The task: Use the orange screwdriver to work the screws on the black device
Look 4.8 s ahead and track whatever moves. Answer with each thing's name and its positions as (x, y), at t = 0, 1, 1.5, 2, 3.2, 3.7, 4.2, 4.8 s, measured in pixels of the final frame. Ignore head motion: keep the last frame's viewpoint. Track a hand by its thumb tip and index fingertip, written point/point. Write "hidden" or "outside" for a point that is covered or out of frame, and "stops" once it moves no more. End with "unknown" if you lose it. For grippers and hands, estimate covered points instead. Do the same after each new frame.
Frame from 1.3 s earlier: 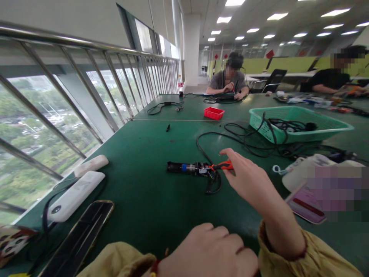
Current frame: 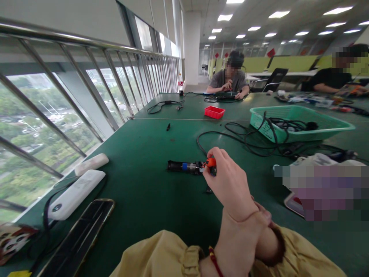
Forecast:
orange and black screwdriver: (210, 164) (208, 163) (207, 169) (207, 176) (230, 164) (226, 167) (225, 163) (228, 167)
left hand: (270, 216)/(260, 208) (240, 182)/(311, 248) (239, 181)/(254, 201) (205, 162)/(206, 154) (198, 173)/(197, 163) (198, 173)/(198, 163) (198, 173)/(198, 163) (199, 176)/(200, 164)

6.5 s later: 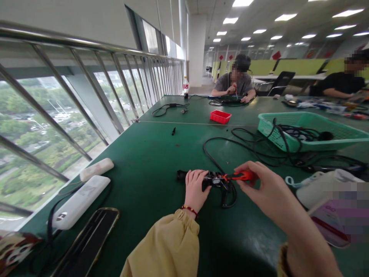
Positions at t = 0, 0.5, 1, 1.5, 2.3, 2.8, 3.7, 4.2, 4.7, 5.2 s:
orange and black screwdriver: (239, 176) (240, 184) (244, 179) (242, 178) (240, 178) (239, 179) (248, 188) (249, 189) (249, 185) (248, 181)
right hand: (237, 180)/(237, 178) (233, 178)/(234, 176) (237, 175)/(238, 174) (243, 180)/(242, 173) (236, 177)/(240, 180) (240, 183)/(234, 179) (246, 188)/(240, 192) (249, 187)/(241, 190) (251, 188)/(246, 180) (249, 182)/(248, 179)

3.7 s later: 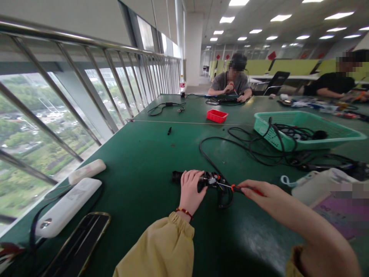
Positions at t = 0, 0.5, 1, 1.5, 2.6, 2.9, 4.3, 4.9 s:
orange and black screwdriver: (243, 189) (245, 191) (244, 186) (244, 182) (242, 185) (241, 183) (240, 178) (237, 184)
right hand: (242, 189)/(236, 193) (245, 188)/(237, 191) (247, 189)/(241, 181) (245, 184)/(243, 180) (247, 184)/(253, 189) (247, 178)/(254, 187) (244, 181)/(241, 179) (238, 179)/(250, 192)

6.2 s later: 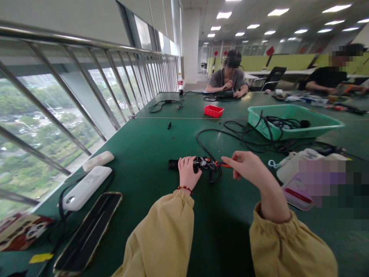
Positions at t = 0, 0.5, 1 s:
orange and black screwdriver: (225, 165) (224, 156) (225, 156)
right hand: (223, 159)/(232, 166) (221, 154)/(225, 158) (224, 156)/(225, 153)

